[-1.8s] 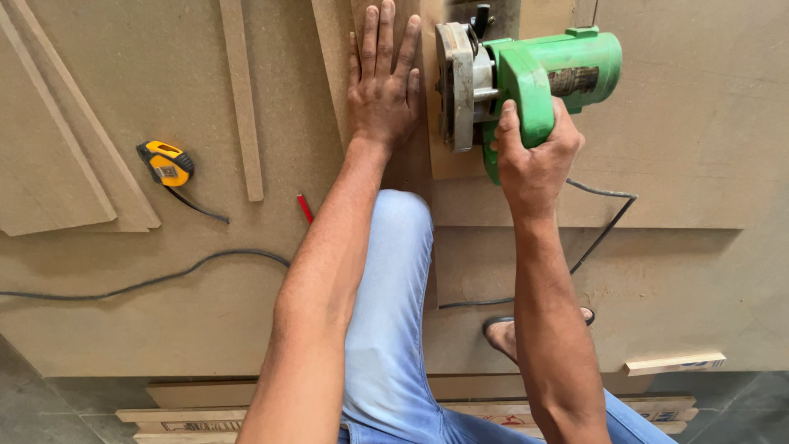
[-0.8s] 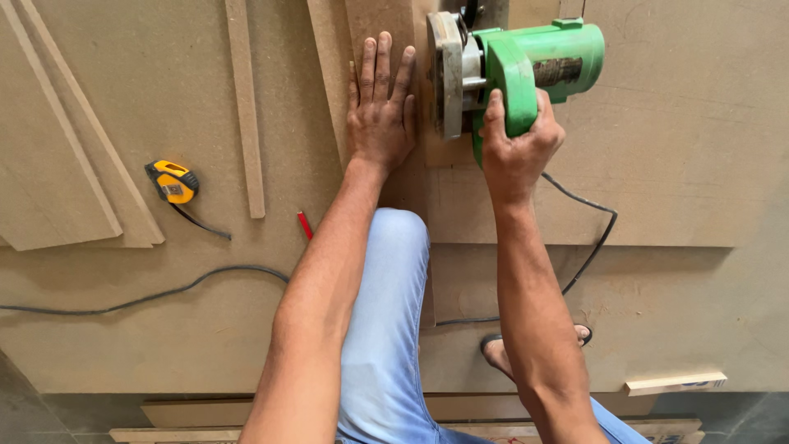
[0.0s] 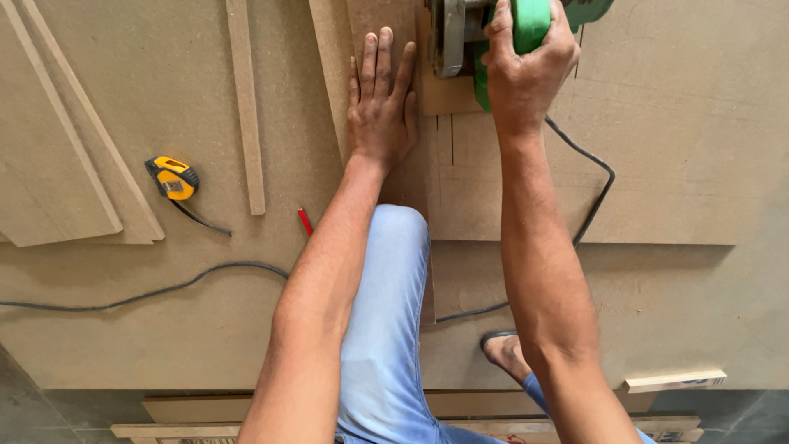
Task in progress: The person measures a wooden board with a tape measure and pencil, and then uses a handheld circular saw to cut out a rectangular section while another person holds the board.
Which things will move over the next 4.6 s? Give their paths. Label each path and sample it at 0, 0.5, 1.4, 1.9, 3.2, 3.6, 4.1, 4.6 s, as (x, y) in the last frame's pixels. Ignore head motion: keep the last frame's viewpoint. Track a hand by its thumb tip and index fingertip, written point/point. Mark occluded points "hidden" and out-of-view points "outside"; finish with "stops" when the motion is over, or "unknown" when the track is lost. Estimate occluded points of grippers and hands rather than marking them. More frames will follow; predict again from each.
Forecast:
green handheld circular saw: (513, 17) (512, 23) outside outside (499, 25) (498, 24) (506, 16) (505, 13)
left hand: (408, 92)/(409, 43) (401, 24)/outside (400, 25)/outside (403, 29)/outside (397, 4)/outside stops
right hand: (503, 1)/(506, 10) (496, 27)/(497, 38) outside/(498, 6) outside (485, 40)/(490, 46) (485, 38)/(489, 44) (489, 31)/(497, 38) (485, 30)/(493, 35)

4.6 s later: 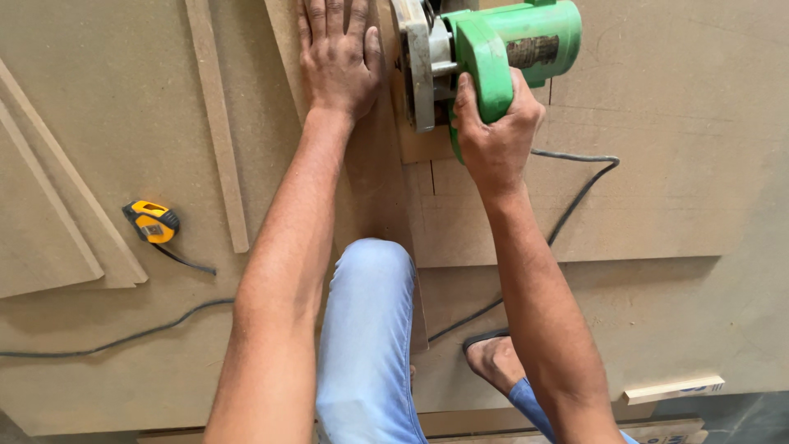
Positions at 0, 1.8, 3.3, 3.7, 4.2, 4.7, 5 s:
green handheld circular saw: (481, 57) (469, 91) outside outside outside (471, 45) (471, 44)
left hand: (371, 31)/outside (362, 10)/outside (372, 35)/outside (371, 33)/outside stops
right hand: (462, 75)/(470, 78) (453, 118)/(460, 121) outside/(451, 0) outside outside (458, 60)/(461, 65) (457, 59)/(461, 62)

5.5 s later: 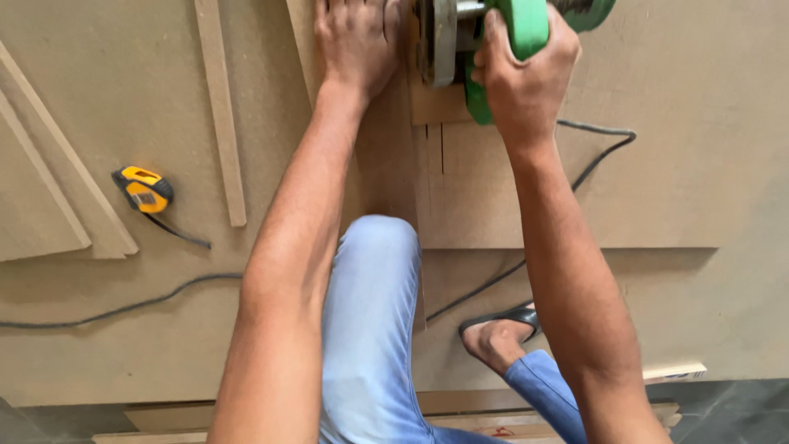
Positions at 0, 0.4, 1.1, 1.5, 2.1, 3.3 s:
green handheld circular saw: (508, 17) (508, 37) (511, 84) (510, 101) (507, 123) (514, 77)
left hand: (391, 14)/outside (399, 67)/(393, 17) (405, 54)/(398, 8) (407, 52)/(399, 7) stops
right hand: (491, 16)/(493, 29) (489, 33)/(491, 44) (491, 106)/(496, 110) (491, 127)/(497, 125) (490, 149)/(495, 146) (498, 98)/(499, 101)

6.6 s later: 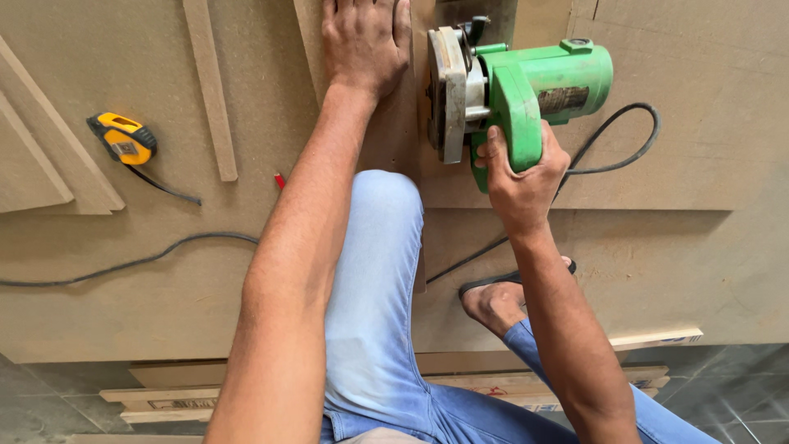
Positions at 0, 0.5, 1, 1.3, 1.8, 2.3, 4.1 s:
green handheld circular saw: (509, 96) (509, 98) (520, 23) (508, 12) (502, 11) (495, 16) (478, 33)
right hand: (490, 125)/(497, 119) (491, 128)/(495, 125) (509, 22)/(510, 24) outside/(505, 3) outside/(503, 5) outside/(500, 10) outside/(511, 5)

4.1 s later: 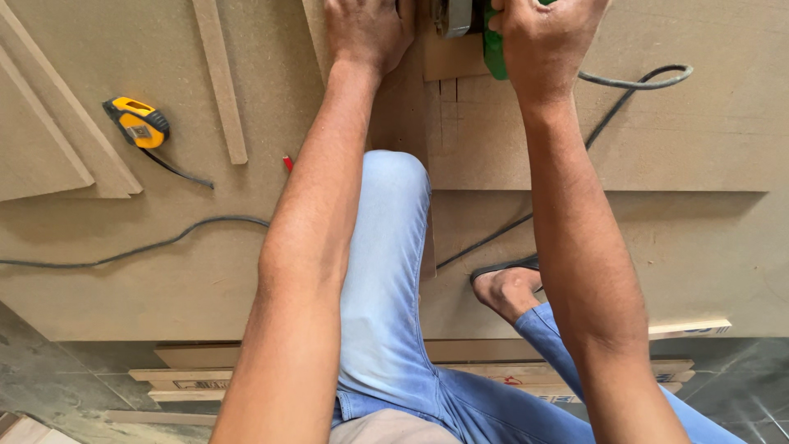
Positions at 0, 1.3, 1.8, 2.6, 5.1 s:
right hand: outside outside/(506, 11) outside/(504, 18) outside/(504, 15) outside/(499, 13)

